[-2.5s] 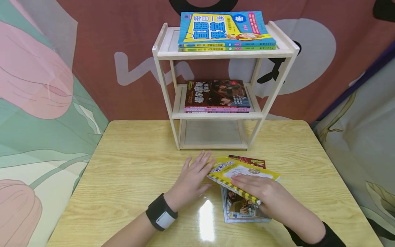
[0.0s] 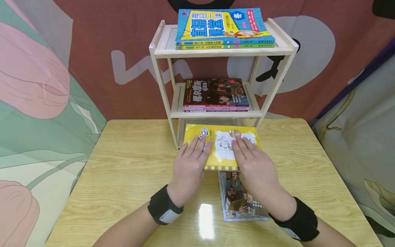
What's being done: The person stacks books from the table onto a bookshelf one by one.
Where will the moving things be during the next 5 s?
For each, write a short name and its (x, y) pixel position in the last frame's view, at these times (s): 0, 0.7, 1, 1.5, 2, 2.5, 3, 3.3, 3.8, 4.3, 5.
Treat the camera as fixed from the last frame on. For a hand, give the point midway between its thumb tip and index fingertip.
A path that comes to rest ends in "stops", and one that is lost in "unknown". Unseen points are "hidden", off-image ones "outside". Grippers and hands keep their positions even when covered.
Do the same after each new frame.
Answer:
yellow diary book: (222, 146) (220, 105) (220, 108) (220, 107) (217, 101) (214, 92) (213, 88) (213, 88) (212, 87) (215, 88) (215, 88)
left hand: (207, 148) (208, 108) (208, 110) (213, 120) (209, 114) (205, 103) (204, 99) (204, 98) unknown
right hand: (238, 151) (234, 108) (232, 110) (229, 120) (228, 112) (225, 103) (223, 98) (223, 98) (223, 97) (253, 73) (250, 77)

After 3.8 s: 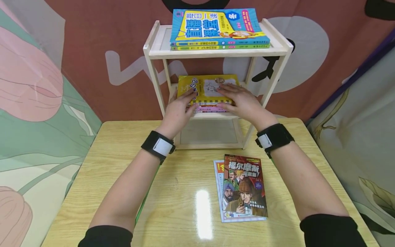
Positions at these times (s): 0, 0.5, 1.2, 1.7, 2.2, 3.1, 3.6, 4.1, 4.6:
right hand: (219, 98) (249, 73) (245, 77) (245, 76) (246, 81) (244, 108) (231, 149) (229, 194) (229, 205)

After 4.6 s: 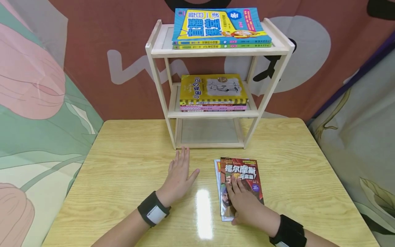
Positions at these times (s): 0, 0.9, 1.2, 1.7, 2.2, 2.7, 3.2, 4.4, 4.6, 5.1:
dark red Sherlock Holmes book: (241, 187) (240, 180) (239, 170) (225, 176) (223, 176) (216, 171) (212, 167) (218, 161) (221, 145) (233, 98)
left hand: (195, 159) (193, 157) (193, 160) (201, 167) (204, 172) (198, 169) (199, 166) (204, 159) (207, 145) (209, 97)
right hand: (229, 204) (232, 189) (240, 177) (232, 184) (235, 186) (232, 185) (226, 180) (240, 161) (245, 145) (261, 99)

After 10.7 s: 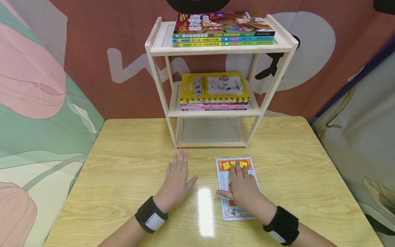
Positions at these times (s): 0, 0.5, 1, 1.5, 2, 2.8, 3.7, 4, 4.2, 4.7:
light blue book with red and yellow title: (239, 188) (239, 187) (234, 185) (227, 178) (226, 174) (217, 166) (215, 136) (217, 122) (219, 115) (229, 84)
right hand: (227, 179) (228, 194) (229, 197) (230, 188) (233, 179) (225, 168) (241, 137) (245, 124) (247, 117) (256, 87)

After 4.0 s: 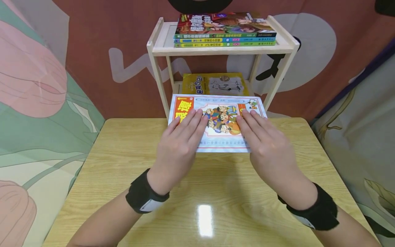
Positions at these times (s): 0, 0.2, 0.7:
light blue book with red and yellow title: (218, 123) (221, 116) (230, 84)
left hand: (205, 125) (207, 118) (214, 90)
right hand: (246, 125) (248, 118) (257, 87)

